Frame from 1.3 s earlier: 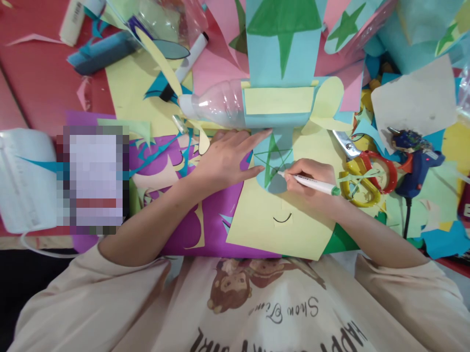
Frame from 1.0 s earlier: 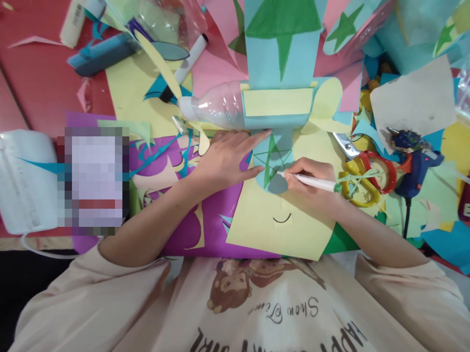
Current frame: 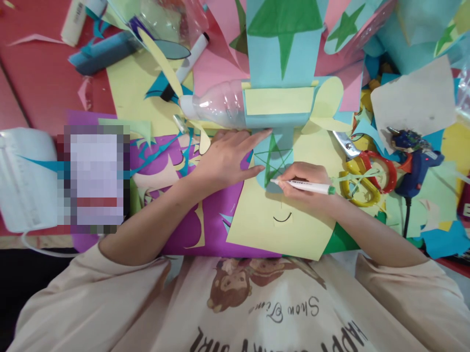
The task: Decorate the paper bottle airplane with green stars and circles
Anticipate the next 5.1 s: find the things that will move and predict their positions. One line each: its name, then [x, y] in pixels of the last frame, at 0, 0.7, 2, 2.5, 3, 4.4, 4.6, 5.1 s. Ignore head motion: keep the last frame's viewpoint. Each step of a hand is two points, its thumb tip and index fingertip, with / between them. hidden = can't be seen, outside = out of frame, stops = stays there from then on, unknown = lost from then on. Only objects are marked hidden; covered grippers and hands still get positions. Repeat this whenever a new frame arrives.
white marker with green tip and end: [303, 186] [303, 187] [305, 174] [305, 173] [304, 174] [307, 172] [308, 173] [300, 184]
right hand: [281, 181]/[286, 190] [280, 182]/[285, 191] [283, 174]/[283, 175] [285, 171]/[286, 174] [285, 173]/[288, 180] [287, 171]/[291, 179] [288, 170]/[292, 180] [282, 183]/[284, 191]

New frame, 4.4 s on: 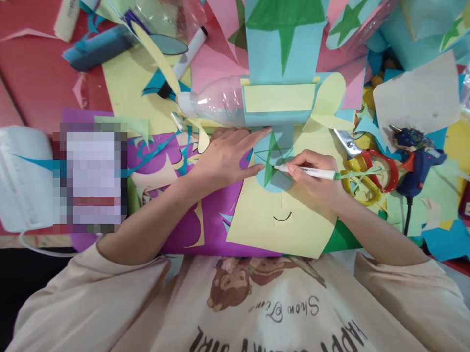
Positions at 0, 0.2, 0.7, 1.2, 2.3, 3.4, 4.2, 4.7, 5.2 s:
white marker with green tip and end: [307, 171] [308, 172] [301, 183] [311, 165] [304, 171] [305, 171] [319, 165] stops
right hand: [287, 170]/[291, 178] [288, 169]/[292, 179] [282, 182]/[284, 190] [293, 160]/[293, 158] [285, 171]/[284, 173] [287, 168]/[288, 172] [293, 162]/[299, 169] stops

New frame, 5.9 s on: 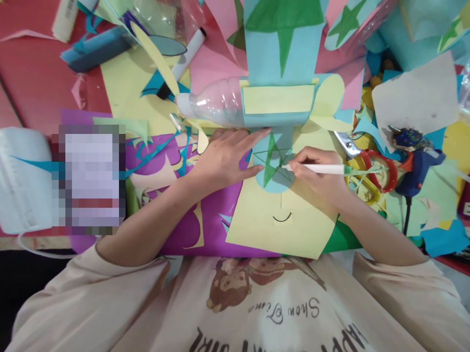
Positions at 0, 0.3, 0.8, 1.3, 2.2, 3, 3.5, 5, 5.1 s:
white marker with green tip and end: [316, 168] [316, 165] [315, 169] [312, 173] [311, 176] [309, 176] [309, 176] [313, 144] [313, 145]
right hand: [291, 166]/[297, 174] [292, 160]/[295, 167] [289, 167]/[297, 177] [287, 171]/[293, 180] [285, 172]/[291, 181] [285, 171]/[290, 180] [284, 172]/[288, 180] [282, 142]/[297, 152] [281, 142]/[296, 152]

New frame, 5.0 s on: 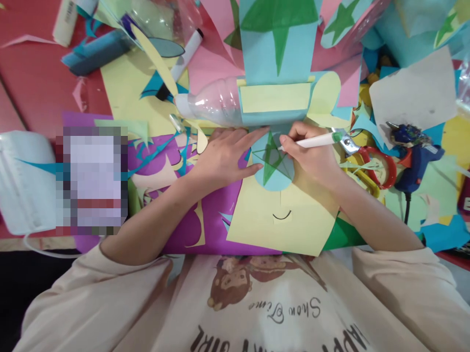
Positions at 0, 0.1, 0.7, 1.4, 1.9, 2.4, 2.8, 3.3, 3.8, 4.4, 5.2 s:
white marker with green tip and end: [311, 142] [311, 142] [311, 141] [309, 142] [311, 142] [311, 140] [313, 139] [317, 159] [305, 166] stops
right hand: [280, 140]/[295, 150] [280, 140]/[295, 150] [280, 145]/[300, 155] [280, 147]/[298, 156] [281, 142]/[298, 152] [282, 140]/[300, 152] [282, 135]/[298, 152] [288, 152]/[290, 161] [277, 167]/[278, 169] [279, 169]/[283, 174] [278, 168]/[283, 171]

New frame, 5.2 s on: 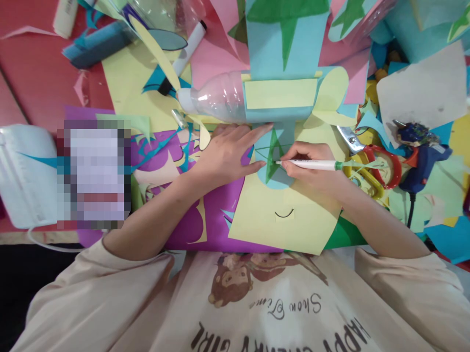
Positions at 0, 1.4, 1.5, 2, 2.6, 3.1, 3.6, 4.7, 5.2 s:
white marker with green tip and end: [309, 164] [308, 157] [308, 159] [311, 153] [312, 153] [309, 157] [313, 154] [312, 158] [312, 158]
right hand: [281, 165]/[286, 169] [280, 157]/[283, 159] [280, 159]/[282, 161] [282, 152]/[284, 154] [283, 152]/[287, 157] [281, 158]/[286, 162] [286, 151]/[290, 155] [283, 157]/[290, 165] [284, 160]/[289, 167]

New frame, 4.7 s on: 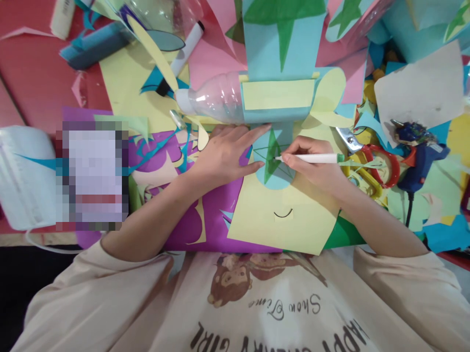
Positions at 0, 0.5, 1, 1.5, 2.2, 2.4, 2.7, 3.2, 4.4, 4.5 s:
right hand: [281, 158]/[289, 165] [282, 160]/[288, 167] [283, 159]/[289, 166] [284, 153]/[289, 158] [283, 155]/[290, 163] [287, 149]/[289, 155] [286, 148]/[286, 155] [284, 155]/[289, 165] [284, 155]/[289, 158] [283, 155]/[289, 158]

